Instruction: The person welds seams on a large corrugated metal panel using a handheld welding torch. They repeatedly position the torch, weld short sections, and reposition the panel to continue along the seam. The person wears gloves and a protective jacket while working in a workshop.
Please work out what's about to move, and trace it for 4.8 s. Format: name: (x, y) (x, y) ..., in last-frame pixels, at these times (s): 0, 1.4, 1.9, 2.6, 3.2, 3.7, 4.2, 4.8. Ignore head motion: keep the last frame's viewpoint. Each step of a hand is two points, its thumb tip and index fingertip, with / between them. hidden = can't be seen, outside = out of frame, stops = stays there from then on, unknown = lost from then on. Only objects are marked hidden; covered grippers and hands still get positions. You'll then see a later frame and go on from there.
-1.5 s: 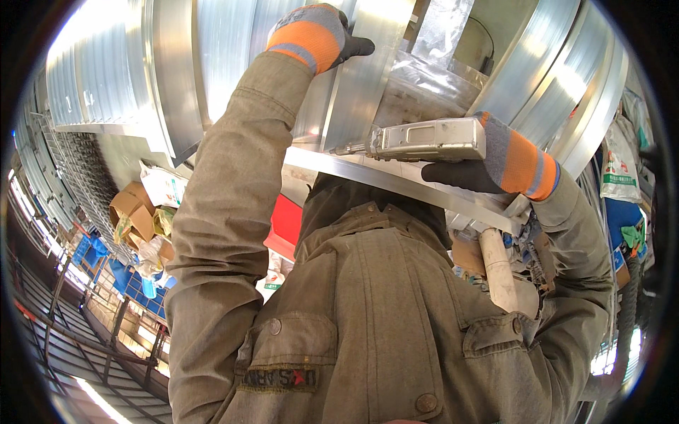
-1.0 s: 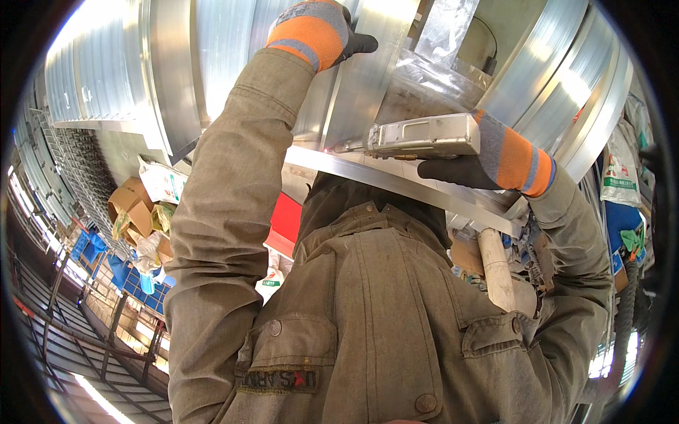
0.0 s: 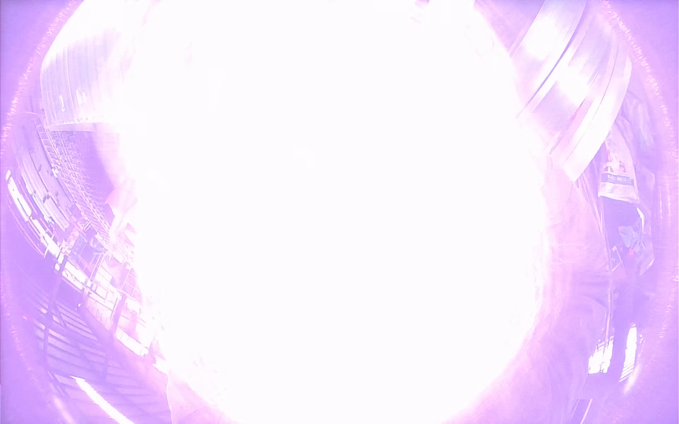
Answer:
handheld laser welding torch: hidden (427, 133) (435, 135) (605, 230) (561, 238) (554, 231) (550, 225) (548, 219)
long ribbed aluminum slat: (544, 48) (544, 48) (544, 48) (550, 71) (530, 39) (483, 11) (470, 8) (470, 8)
left hand: (367, 37)/(344, 21) (366, 32)/(379, 3) (362, 31)/outside (508, 93)/(488, 50) (461, 62)/(451, 48) (427, 56)/(404, 41) (419, 54)/(398, 40) (419, 52)/(394, 37)
right hand: (426, 174)/(410, 146) (440, 165)/(424, 139) (448, 168)/(435, 142) (578, 240)/(591, 228) (542, 251)/(557, 241) (535, 244)/(550, 229) (531, 238)/(546, 224) (530, 232)/(545, 216)

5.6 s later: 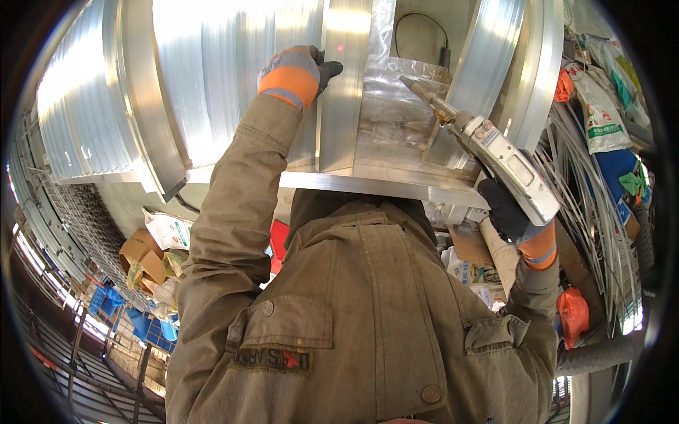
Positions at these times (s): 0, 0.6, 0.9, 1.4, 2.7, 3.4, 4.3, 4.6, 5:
handheld laser welding torch: (503, 159) (454, 134) (426, 129) (397, 138) (391, 146) (395, 146) (407, 145) (410, 145) (423, 148)
long ribbed aluminum slat: (344, 64) (339, 71) (338, 75) (339, 78) stops
left hand: (337, 68)/(312, 61) (334, 69)/(314, 69) (334, 70)/(314, 73) (337, 70)/(314, 76) (335, 70)/(311, 72) (340, 71)/(310, 74) (333, 71)/(309, 71) (335, 71)/(307, 69) (331, 67)/(305, 63)
right hand: (484, 190)/(492, 160) (458, 171)/(448, 138) (434, 162)/(420, 137) (405, 168)/(394, 146) (401, 175)/(391, 156) (404, 175)/(396, 155) (415, 170)/(406, 150) (419, 170)/(410, 148) (443, 167)/(438, 141)

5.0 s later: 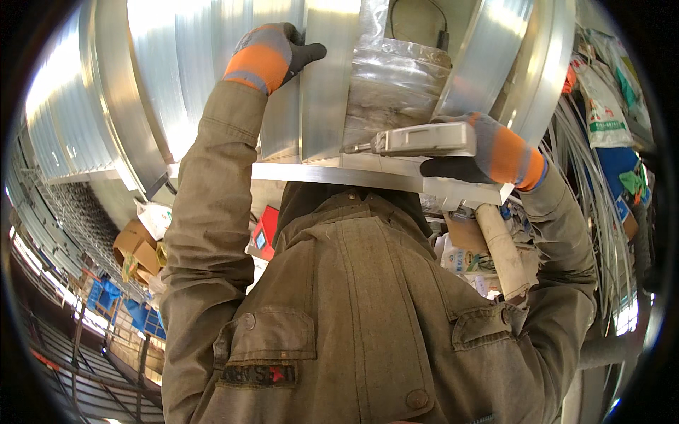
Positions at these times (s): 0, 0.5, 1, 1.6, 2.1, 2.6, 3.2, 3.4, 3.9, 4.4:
handheld laser welding torch: (421, 140) (577, 193) (559, 196) (550, 189) (545, 188) (542, 185) (535, 178) (540, 177) (481, 165) (437, 153)
long ribbed aluminum slat: (328, 69) (381, 22) stops
long ribbed aluminum slat: (491, 48) (491, 48) (475, 27) (396, 9) (401, 13) (392, 42) (381, 52) (384, 55) stops
left hand: (320, 50)/(292, 46) (426, 74)/(405, 49) (440, 68)/(423, 58) (366, 75)/(344, 67) (375, 74)/(349, 67) (377, 75)/(349, 64) (371, 77)/(338, 66) (372, 77)/(342, 76) (373, 80)/(343, 79) (374, 79)/(345, 83)
right hand: (442, 162)/(437, 133) (542, 202)/(549, 196) (540, 207)/(555, 191) (533, 204)/(546, 187) (528, 201)/(540, 184) (525, 199)/(537, 183) (521, 199)/(530, 177) (526, 203)/(532, 176) (486, 200)/(478, 166) (444, 184)/(438, 154)

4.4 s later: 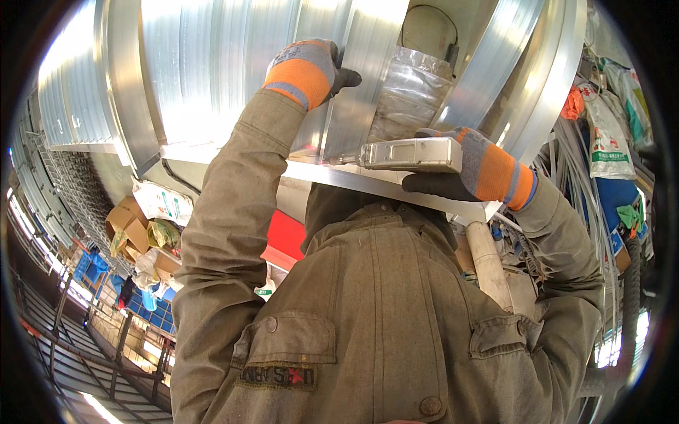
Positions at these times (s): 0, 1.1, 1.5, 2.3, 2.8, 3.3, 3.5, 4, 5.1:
handheld laser welding torch: (407, 155) (416, 151) (410, 157) (405, 158) (405, 158) (406, 157) (412, 160) (428, 152) (411, 157)
long ribbed aluminum slat: (363, 59) (362, 61) (365, 57) (381, 2) outside (382, 0) (380, 6) (364, 53) (363, 59)
right hand: (409, 187)/(410, 157) (418, 182)/(413, 153) (413, 187)/(413, 157) (411, 184)/(411, 161) (410, 185)/(412, 162) (414, 187)/(412, 153) (427, 182)/(422, 151) (435, 181)/(427, 154) (415, 186)/(414, 160)

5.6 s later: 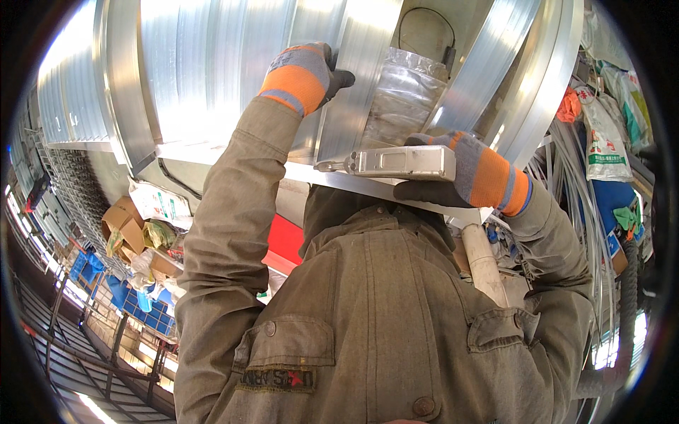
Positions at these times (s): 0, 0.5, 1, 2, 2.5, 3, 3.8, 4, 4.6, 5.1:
handheld laser welding torch: (399, 162) (402, 158) (400, 157) (405, 156) (412, 157) (420, 157) (572, 185) (566, 210) (553, 210) (541, 208)
long ribbed aluminum slat: (360, 60) (361, 60) (360, 60) (361, 64) (357, 63) (356, 63) (364, 26) stops
long ribbed aluminum slat: (491, 57) (491, 57) (491, 57) (491, 57) (491, 57) (491, 57) (491, 57) (498, 49) (466, 32) (456, 30)
left hand: (350, 80)/(324, 76) (349, 78)/(324, 74) (350, 78)/(324, 77) (351, 80)/(321, 73) (344, 77)/(320, 76) (345, 79)/(317, 70) (431, 71)/(413, 56) (464, 84)/(443, 68) (417, 92)/(396, 82) (416, 84)/(388, 70)
right hand: (411, 185)/(410, 159) (407, 188)/(405, 158) (402, 185)/(403, 161) (415, 179)/(413, 156) (419, 187)/(415, 160) (425, 187)/(423, 164) (551, 210)/(558, 188) (547, 231)/(555, 208) (536, 235)/(543, 211) (524, 232)/(532, 210)

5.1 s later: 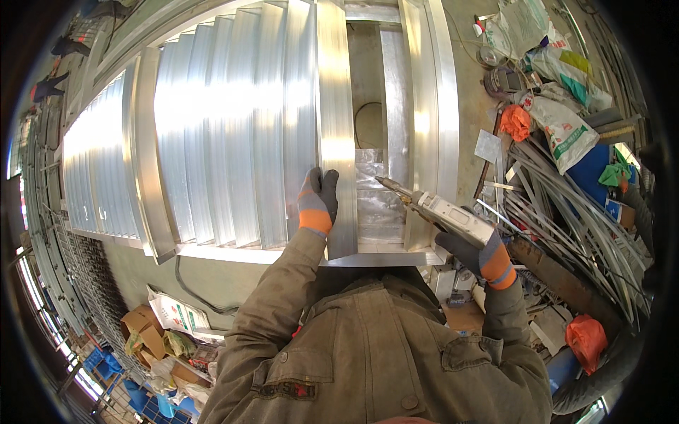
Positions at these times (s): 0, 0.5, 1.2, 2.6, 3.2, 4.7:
handheld laser welding torch: (449, 214) (447, 212) (430, 207) (366, 223) (363, 224) (374, 222)
long ribbed aluminum slat: (336, 125) (333, 154) (326, 164) stops
left hand: (335, 173)/(321, 170) (332, 172)/(314, 169) (326, 175)/(309, 175) (324, 175)/(309, 178) stops
right hand: (442, 241)/(442, 220) (440, 237)/(442, 215) (426, 232)/(422, 209) (370, 241)/(372, 225) (366, 240)/(368, 227) (378, 239)/(378, 222)

